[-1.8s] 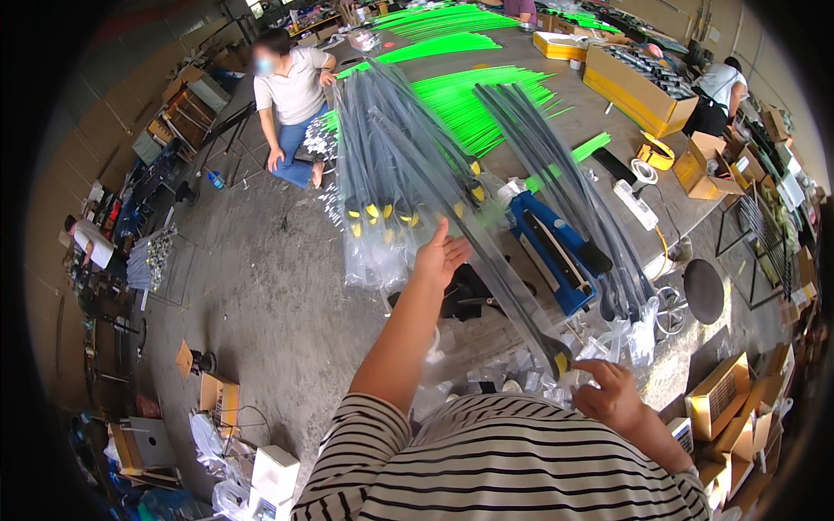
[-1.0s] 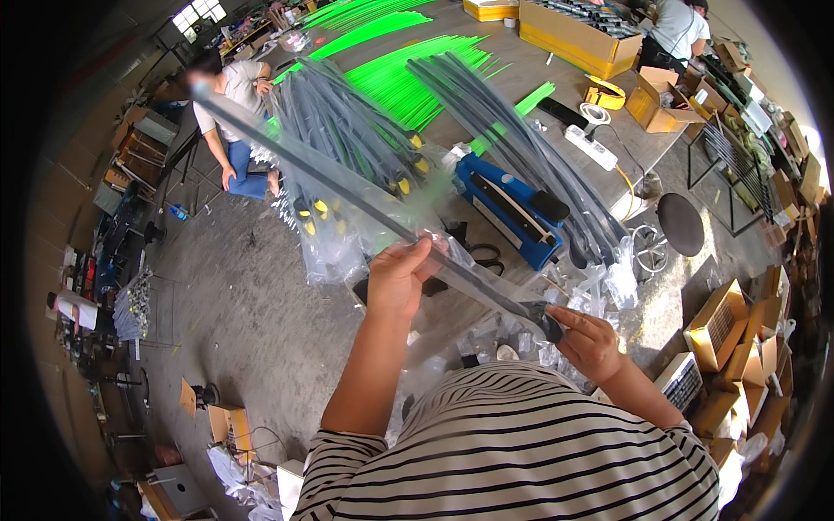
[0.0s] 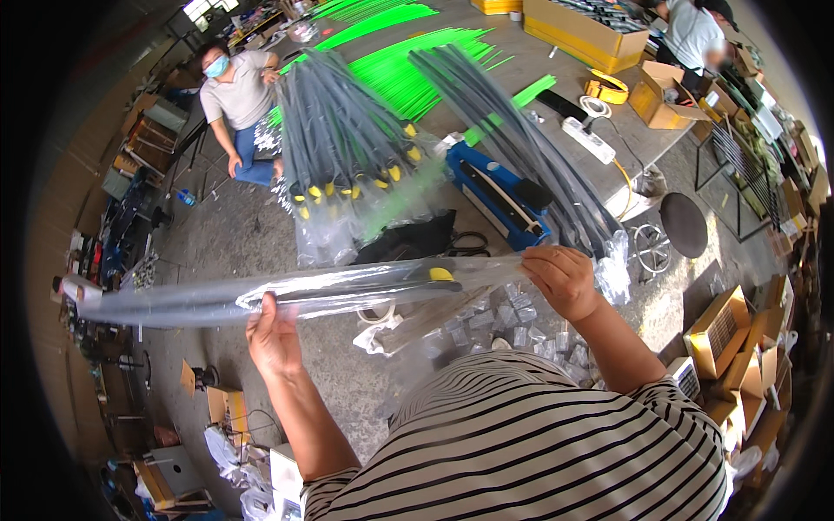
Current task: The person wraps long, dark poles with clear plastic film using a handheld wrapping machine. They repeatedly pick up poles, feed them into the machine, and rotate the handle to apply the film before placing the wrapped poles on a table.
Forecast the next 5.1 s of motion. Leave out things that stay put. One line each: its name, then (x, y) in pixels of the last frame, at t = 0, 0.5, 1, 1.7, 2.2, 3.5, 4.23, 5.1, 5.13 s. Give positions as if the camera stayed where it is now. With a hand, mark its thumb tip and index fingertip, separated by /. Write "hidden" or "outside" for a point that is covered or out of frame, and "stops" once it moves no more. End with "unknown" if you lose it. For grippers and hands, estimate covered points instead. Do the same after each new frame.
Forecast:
dark pole with yellow tip in clear plastic sleeve: (287, 297) (319, 311) (323, 308) (306, 316) (344, 312) (382, 287) (382, 283) (359, 287) (358, 288)
left hand: (263, 301)/(263, 294) (275, 323)/(274, 314) (275, 324)/(275, 313) (270, 333)/(268, 319) (324, 320)/(324, 312) (395, 280)/(393, 274) (394, 279)/(394, 273) (352, 296)/(354, 287) (353, 299)/(354, 290)
right hand: (533, 269)/(536, 266) (558, 237)/(543, 244) (545, 246)/(545, 251) (568, 223)/(553, 238) (543, 231)/(546, 240) (564, 230)/(548, 208) (561, 238)/(548, 227) (542, 272)/(530, 251) (531, 277)/(516, 255)

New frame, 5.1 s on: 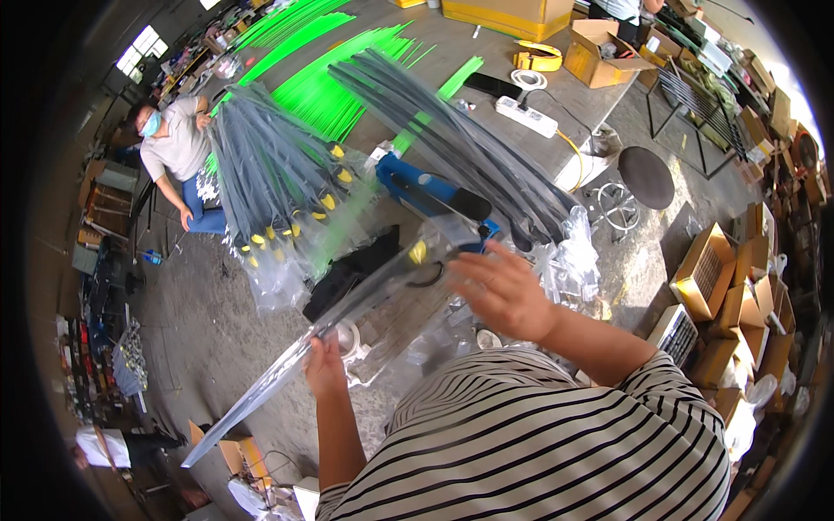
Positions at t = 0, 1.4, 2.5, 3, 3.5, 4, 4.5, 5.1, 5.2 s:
dark pole with yellow tip in clear plastic sleeve: hidden (274, 123) (324, 168) (339, 164) (263, 302) (288, 308) (296, 328) (291, 357) (290, 359)
left hand: (314, 344)/(314, 334) (347, 448)/(343, 437) (408, 284)/(408, 275) (360, 317)/(374, 315) (224, 334)/(241, 320) (264, 330)/(269, 320) (236, 357)/(239, 344) (217, 401)/(215, 384) (215, 402)/(212, 386)
right hand: (478, 292)/(454, 275) (351, 166)/(363, 155) (381, 250)/(391, 260) (459, 261)/(462, 267) (493, 328)/(497, 322) (485, 344)/(479, 340) (466, 309)/(455, 285) (512, 244)/(515, 255) (516, 243)/(523, 250)

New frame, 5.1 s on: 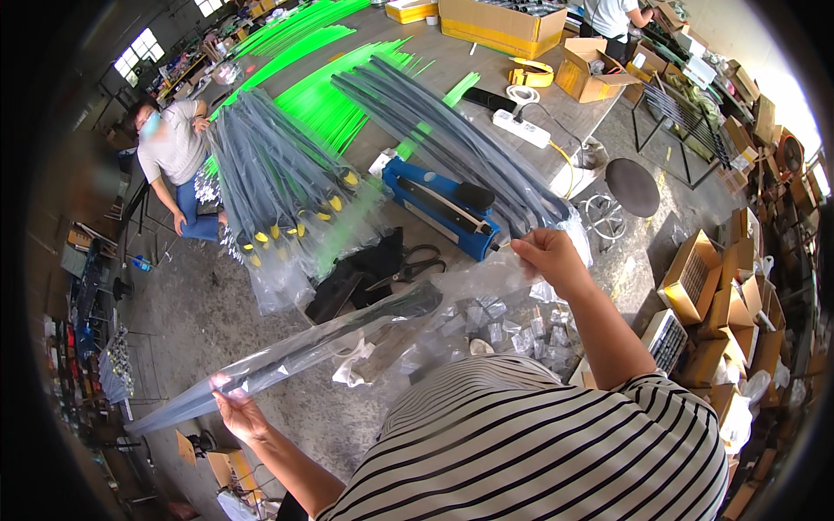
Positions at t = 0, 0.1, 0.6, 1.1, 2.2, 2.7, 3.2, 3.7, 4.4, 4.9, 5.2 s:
dark pole with yellow tip in clear plastic sleeve: (293, 354) (292, 357) (296, 347) (301, 332) (295, 328) (300, 344) (314, 347) (335, 339) (310, 367) (331, 378) (321, 386)
left hand: (215, 397)/(214, 380) (212, 399)/(209, 382) (214, 394)/(214, 381) (230, 368)/(233, 355) (299, 324)/(298, 312) (285, 351)/(285, 346) (307, 350)/(305, 343) (342, 322)/(341, 318) (363, 308)/(363, 307) (333, 364)/(329, 363) (328, 370)/(325, 371)
right hand: (519, 237)/(520, 248) (523, 236)/(529, 243) (569, 199)/(561, 215) (466, 244)/(450, 245) (451, 265)/(439, 258) (520, 221)/(512, 225) (509, 217)/(509, 229) (496, 187)/(499, 192) (496, 155)/(496, 154) (331, 171)/(309, 93) (276, 172)/(234, 110)

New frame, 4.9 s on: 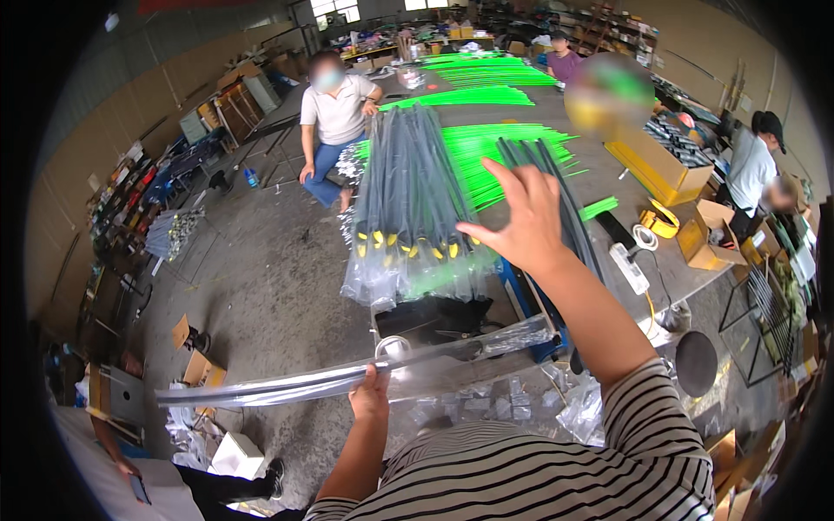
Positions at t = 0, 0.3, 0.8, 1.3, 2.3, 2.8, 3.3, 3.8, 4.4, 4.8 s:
dark pole with yellow tip in clear plastic sleeve: (358, 376) (341, 378) (336, 376) (341, 371) (408, 353) stops
left hand: (371, 367)/(369, 364) (364, 368)/(360, 367) (359, 365)/(358, 363) (359, 360)/(358, 357) (415, 351)/(414, 346) (427, 340)/(429, 338) stops
right hand: (476, 231)/(493, 166) (437, 206)/(435, 144) (421, 213)/(419, 150) (471, 332)/(481, 301) (590, 317)/(584, 319) (588, 297)/(584, 300) (556, 336)/(564, 308) (545, 338)/(554, 314) (567, 318)/(565, 321) (537, 338)/(548, 311)

